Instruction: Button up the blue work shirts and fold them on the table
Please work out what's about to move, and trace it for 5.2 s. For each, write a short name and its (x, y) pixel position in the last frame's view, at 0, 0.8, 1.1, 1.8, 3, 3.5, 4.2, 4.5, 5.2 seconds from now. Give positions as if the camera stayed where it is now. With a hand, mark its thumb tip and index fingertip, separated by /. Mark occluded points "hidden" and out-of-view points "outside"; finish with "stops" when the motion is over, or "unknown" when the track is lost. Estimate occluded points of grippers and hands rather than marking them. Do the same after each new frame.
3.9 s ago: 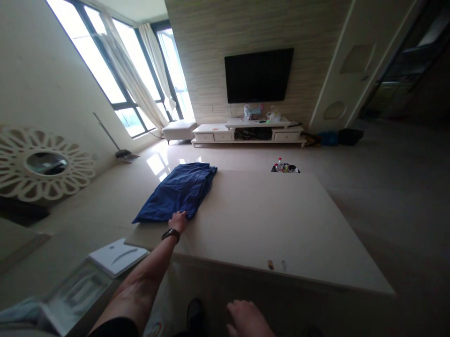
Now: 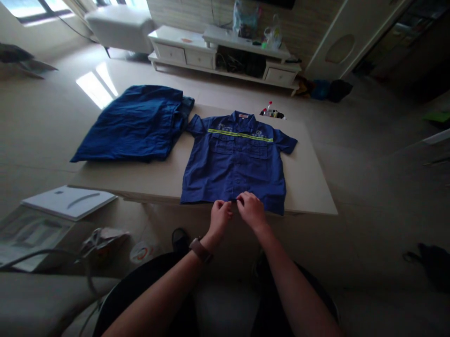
navy shirt with yellow stripes: (237, 161) (231, 167) (232, 169) (231, 170) (232, 167) (231, 167) (230, 168) stops
left hand: (231, 201)/(228, 204) (239, 202)/(233, 207) (240, 204)/(236, 209) (238, 203)/(234, 208) (231, 201)/(228, 207) (230, 203)/(231, 207) (231, 202)/(229, 207) (231, 203)/(228, 206) (221, 201)/(216, 209)
right hand: (240, 201)/(237, 202) (239, 197)/(241, 201) (237, 200)/(238, 205) (236, 200)/(238, 199) (234, 201)/(241, 198) (231, 202)/(238, 197) (239, 200)/(241, 196) (239, 200)/(240, 196) (257, 195)/(256, 194)

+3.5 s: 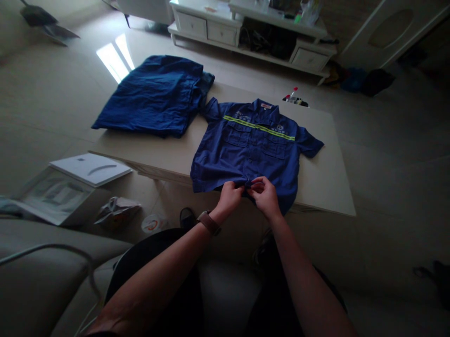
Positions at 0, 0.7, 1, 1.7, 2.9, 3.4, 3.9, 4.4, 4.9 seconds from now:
navy shirt with yellow stripes: (250, 151) (250, 152) (249, 153) (249, 155) (249, 164) (248, 164) (248, 164) (251, 165) (248, 172)
left hand: (244, 188)/(245, 192) (245, 188)/(243, 191) (245, 188)/(243, 191) (235, 185)/(230, 193) (245, 186)/(250, 181) (245, 185)/(254, 183) (249, 188)/(257, 189) (250, 189)/(259, 188) (250, 191)/(241, 184)
right hand: (246, 187)/(253, 184) (254, 187)/(257, 183) (255, 187)/(256, 182) (275, 184)/(273, 183) (259, 182)/(262, 177) (258, 183)/(254, 184) (259, 185)/(258, 186) (269, 183)/(271, 185) (272, 189)/(273, 180)

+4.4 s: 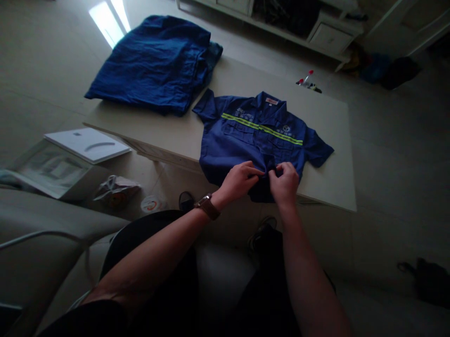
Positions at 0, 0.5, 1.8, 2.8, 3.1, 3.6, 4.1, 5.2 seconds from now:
navy shirt with yellow stripes: (257, 151) (253, 157) (250, 163) (252, 166) (252, 168) (249, 174) stops
left hand: (254, 176)/(264, 175) (253, 178)/(245, 170) (247, 170)/(254, 168) (253, 173)/(257, 177) (247, 183)/(254, 182) (248, 178)/(243, 171) (248, 171)/(250, 172) (249, 173)/(254, 172)
right hand: (275, 171)/(277, 173) (277, 176)/(280, 168) (256, 171)/(255, 173) (260, 173)/(261, 175) (275, 168)/(273, 167) (277, 174)/(272, 173) (260, 170)/(268, 166) (260, 171)/(255, 170)

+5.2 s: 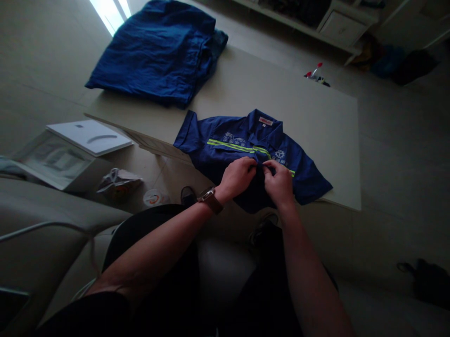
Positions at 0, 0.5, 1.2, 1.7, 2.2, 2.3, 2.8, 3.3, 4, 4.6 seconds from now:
navy shirt with yellow stripes: (253, 171) (254, 173) (251, 178) (253, 180) (251, 183) (251, 183) (251, 185) (251, 182) (252, 160) (259, 137)
left hand: (253, 168)/(257, 168) (254, 168)/(260, 168) (250, 172)/(245, 166) (245, 165)/(248, 169) (249, 171)/(254, 171) (249, 171)/(254, 173) (250, 176)/(256, 178) (244, 171)/(247, 165) (242, 117)/(244, 108) (242, 92)/(246, 86)
right hand: (264, 167)/(259, 166) (266, 167)/(262, 167) (280, 169)/(277, 172) (277, 162)/(287, 163) (260, 171)/(255, 172) (261, 171)/(256, 172) (269, 168)/(269, 168) (275, 165)/(272, 163) (289, 134)/(290, 126) (300, 110)/(298, 103)

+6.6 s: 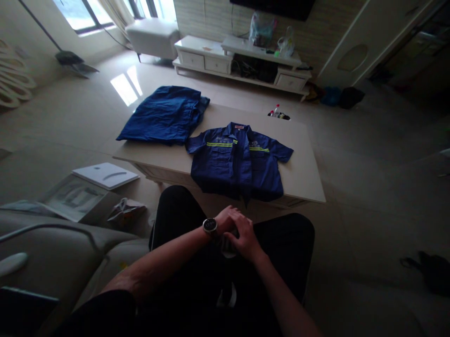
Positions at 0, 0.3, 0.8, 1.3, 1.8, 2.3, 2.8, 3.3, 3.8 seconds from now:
navy shirt with yellow stripes: (238, 162) (238, 162) (238, 156) (240, 149) (241, 152) (241, 161) stops
left hand: (236, 217)/(238, 217) (217, 178)/(221, 170) (221, 159)/(222, 152) (229, 189)/(230, 189) (239, 183)/(234, 185) (238, 195)/(231, 198) (239, 197)/(233, 203) (237, 202)/(234, 207) (236, 203)/(232, 209)
right hand: (226, 232)/(227, 214) (260, 198)/(259, 188) (261, 174)/(261, 168) (248, 181)/(253, 179) (249, 186)/(246, 184) (249, 197)/(247, 196) (246, 200)/(245, 200) (245, 201)/(244, 203) (242, 202)/(240, 202)

